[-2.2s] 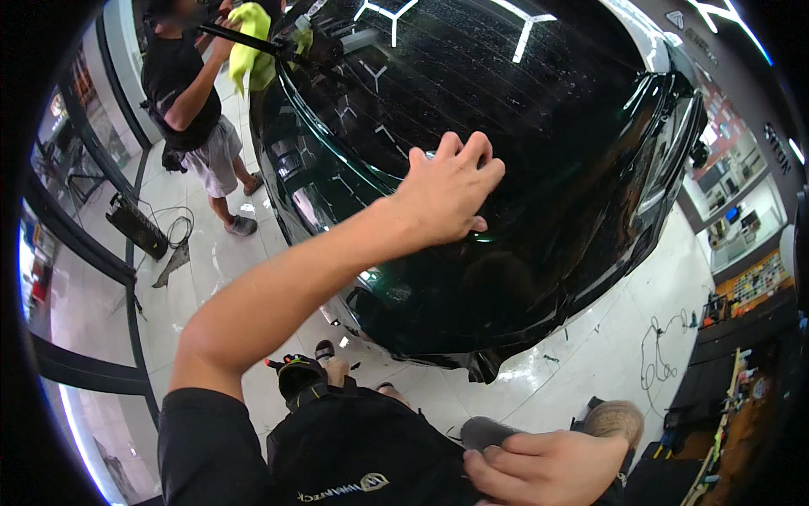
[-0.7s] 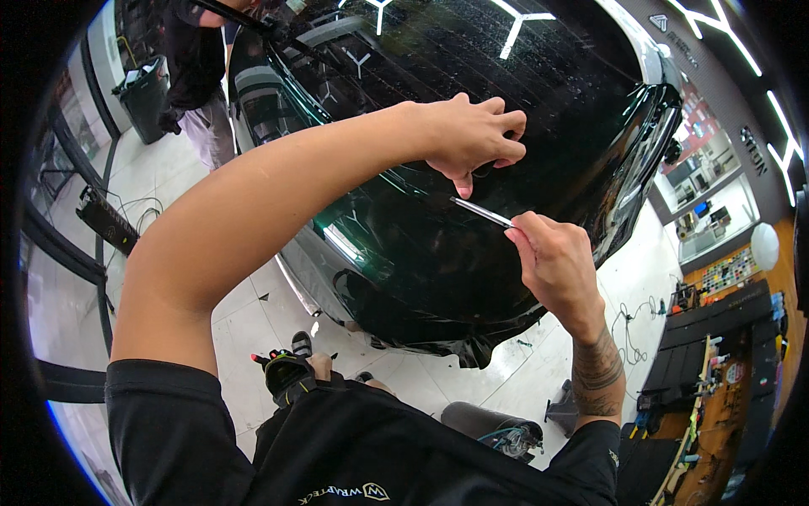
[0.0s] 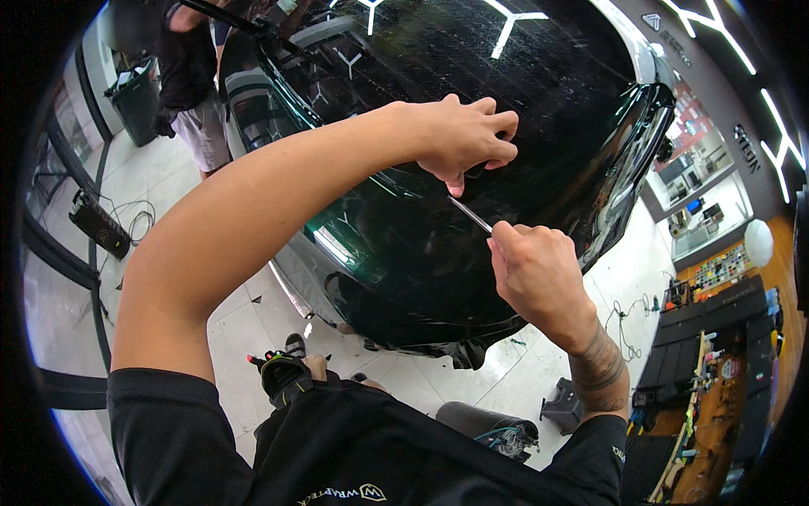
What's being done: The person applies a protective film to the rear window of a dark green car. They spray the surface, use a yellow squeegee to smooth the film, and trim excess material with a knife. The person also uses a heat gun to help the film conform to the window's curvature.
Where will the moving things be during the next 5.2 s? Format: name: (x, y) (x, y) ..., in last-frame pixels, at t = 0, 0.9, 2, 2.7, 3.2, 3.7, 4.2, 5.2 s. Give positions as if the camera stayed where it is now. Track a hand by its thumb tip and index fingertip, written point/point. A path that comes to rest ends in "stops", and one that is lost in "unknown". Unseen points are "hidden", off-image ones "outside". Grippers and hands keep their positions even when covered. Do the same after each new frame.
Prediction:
slim silver utility knife: (475, 218) (517, 192) (521, 102) (550, 65) (499, 160) (411, 178) (651, 129) (484, 396)
small black squeegee: hidden (438, 156) (464, 131) (465, 138) (413, 104) (340, 187) (321, 224) (437, 414)
left hand: (452, 190)/(486, 164) (452, 159)/(445, 129) (484, 146)/(482, 127) (463, 163)/(476, 158) (402, 123)/(418, 122) (349, 189)/(367, 164) (333, 227)/(352, 186) (470, 394)/(455, 414)
right hand: (493, 242)/(507, 252) (547, 179)/(552, 183) (534, 76)/(527, 76) (564, 93)/(568, 90) (500, 183)/(503, 177) (442, 184)/(453, 184) (685, 140)/(678, 126) (517, 444)/(512, 415)

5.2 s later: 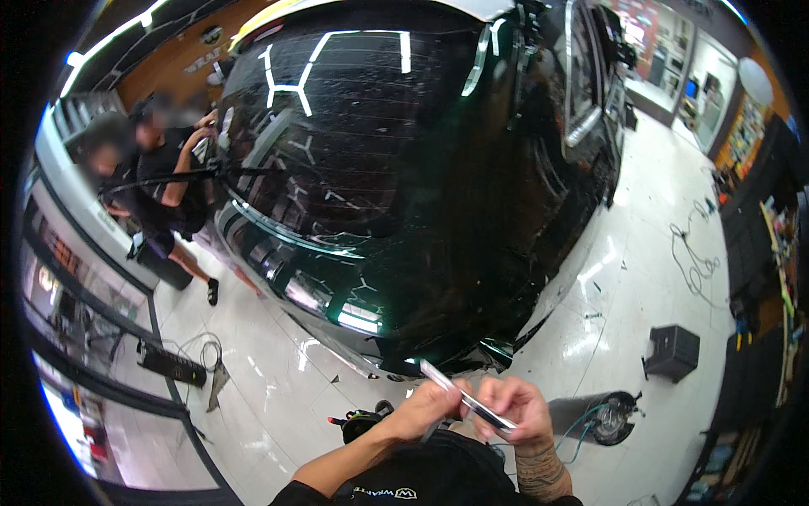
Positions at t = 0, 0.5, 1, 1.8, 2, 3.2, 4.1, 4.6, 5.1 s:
small black squeegee: (436, 424) (401, 428) (435, 354) (427, 287) (420, 289) (419, 295) (448, 216) (364, 296) (362, 288)
left hand: (456, 399)/(463, 421) (430, 453)/(434, 419) (437, 361)/(423, 330) (411, 328)/(398, 276) (412, 330)/(402, 278) (378, 310)/(368, 270) (453, 327)/(432, 306) (367, 305)/(357, 282) (349, 302)/(362, 272)
right hand: (520, 437)/(506, 409) outside/(466, 497) (453, 366)/(436, 336) (436, 292)/(427, 273) (426, 294)/(420, 273) (433, 295)/(410, 278) (445, 230)/(442, 216) (385, 334)/(371, 299) (407, 279)/(406, 265)

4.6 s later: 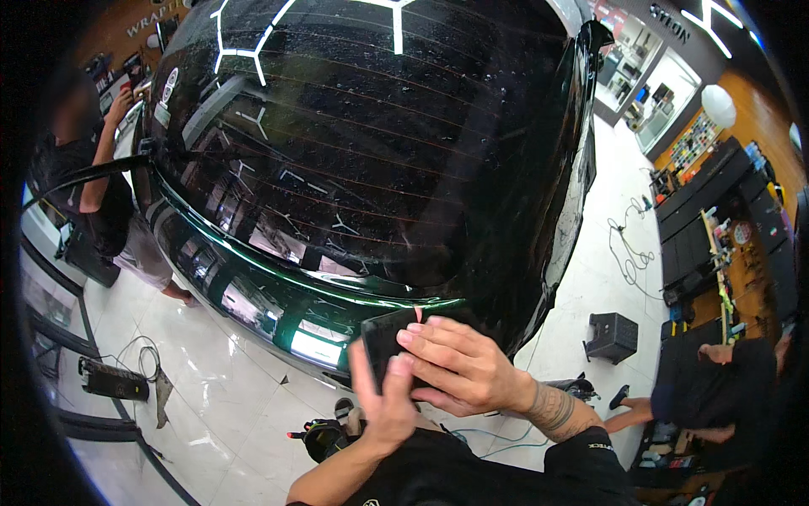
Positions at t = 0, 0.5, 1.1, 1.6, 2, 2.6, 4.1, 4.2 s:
small black squeegee: (392, 344) (398, 340) (402, 304) (407, 320) (415, 303) (301, 285) (254, 263) (244, 260)
left hand: (407, 359)/(374, 323) (381, 358)/(398, 321) (383, 305)/(397, 292) (383, 329)/(410, 304) (394, 308)/(408, 296) (289, 287)/(295, 283) (235, 264)/(254, 253) (227, 258)/(245, 248)
right hand: (422, 383)/(409, 350) (441, 319)/(437, 301) (439, 322)/(435, 305) (437, 320)/(431, 302) (440, 319)/(436, 302) (442, 320)/(441, 306) (474, 322)/(461, 302) (476, 320)/(463, 301)

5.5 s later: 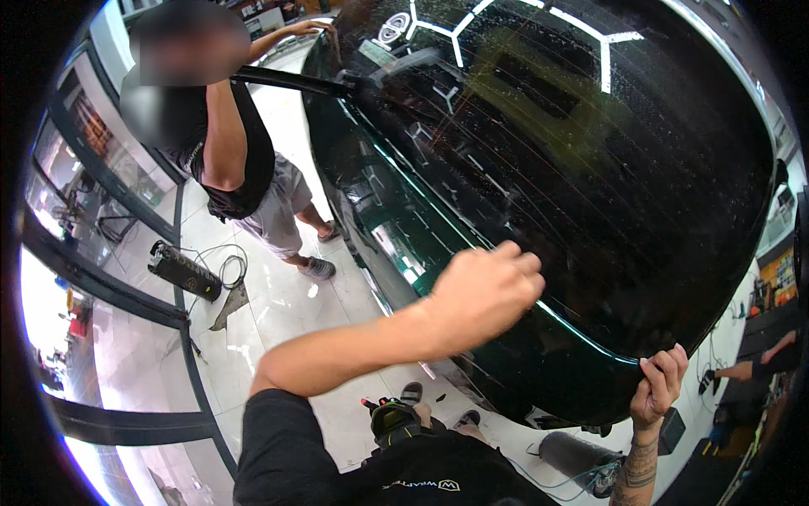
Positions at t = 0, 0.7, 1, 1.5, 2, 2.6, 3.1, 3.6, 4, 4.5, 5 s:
small black squeegee: hidden (321, 135) hidden hidden hidden (460, 219) (418, 204) (430, 158) (437, 171) (434, 166) (439, 221)
left hand: (511, 296)/(517, 291) (317, 138)/(333, 130) (514, 322)/(520, 308) (448, 219)/(460, 216) (404, 237)/(427, 217) (440, 234)/(469, 222) (410, 218)/(432, 207) (438, 210)/(440, 175) (442, 202)/(454, 183) (442, 186)/(463, 178) (439, 213)/(455, 212)
right hand: (647, 377)/(645, 361) (648, 379)/(645, 366) (656, 378)/(652, 368) (659, 391)/(657, 379) (659, 387)/(658, 376) (657, 392)/(657, 382) (646, 403)/(645, 389) (653, 403)/(655, 384) (658, 397)/(656, 375) (660, 381)/(658, 362) (655, 384)/(652, 366)

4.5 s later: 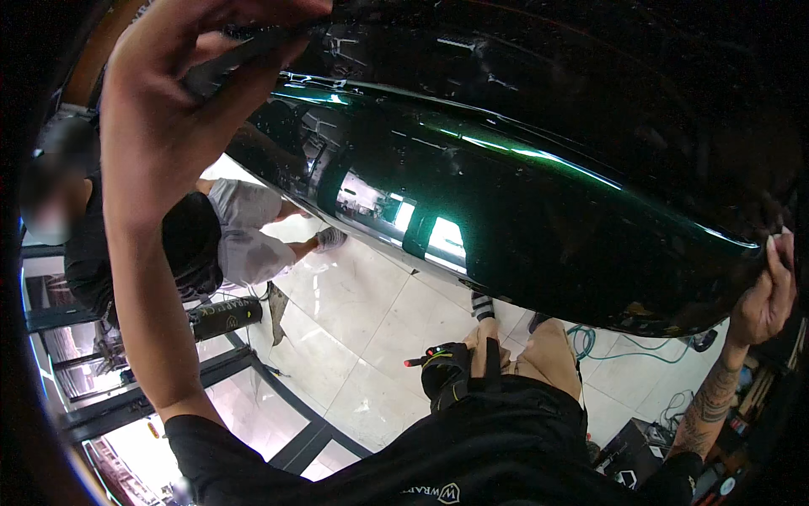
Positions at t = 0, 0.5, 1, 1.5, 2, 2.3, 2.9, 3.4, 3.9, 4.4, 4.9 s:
small black squeegee: (240, 63) (346, 136) (275, 93) (262, 204) (263, 267) hidden hidden hidden hidden hidden hidden
clear protective film: (411, 171) (411, 171) (411, 171) (411, 171) (411, 171) (411, 171) (411, 171) (411, 171) (423, 204) (422, 217) (424, 214)
left hand: (293, 79)/(313, 35) (339, 124)/(360, 102) (273, 92)/(299, 24) (637, 250)/(625, 227) (276, 286)/(269, 242) (415, 332)/(415, 320) (460, 383)/(449, 375) (320, 213)/(317, 174) (297, 143)/(305, 123) (270, 143)/(283, 109) (290, 146)/(292, 121)
right hand: (776, 265)/(771, 236) (772, 271)/(767, 244) (769, 269)/(768, 248) (770, 277)/(770, 259) (762, 299)/(763, 277) (762, 283)/(762, 267) (752, 296)/(762, 282) (526, 210)/(515, 148) (488, 216)/(499, 197) (507, 227)/(512, 194) (483, 226)/(487, 205)

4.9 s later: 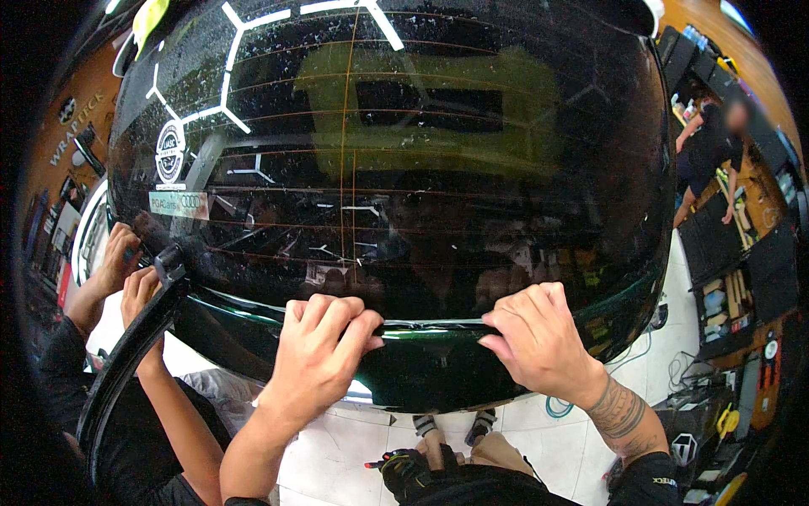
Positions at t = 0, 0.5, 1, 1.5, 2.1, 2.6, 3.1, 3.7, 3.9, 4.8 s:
clear protective film: (423, 357) (425, 357) (435, 338) (422, 328) (425, 338) (407, 337) (382, 341) (415, 314) (405, 319) (382, 324)
left hand: (362, 337)/(370, 321) (389, 343)/(378, 322) (407, 308)/(404, 305) (392, 299)/(387, 294) (419, 305)/(421, 293) (428, 310)/(418, 300) (352, 278)/(349, 268) (393, 312)/(362, 304) (388, 322)/(359, 314) (393, 325)/(375, 315)
right hand: (491, 337)/(493, 327) (490, 349)/(490, 336) (484, 314)/(490, 311) (468, 304)/(469, 296) (455, 311)/(456, 300) (451, 309)/(448, 300) (397, 296)/(416, 273) (600, 403)/(599, 399) (599, 396)/(597, 390) (400, 311)/(406, 304)

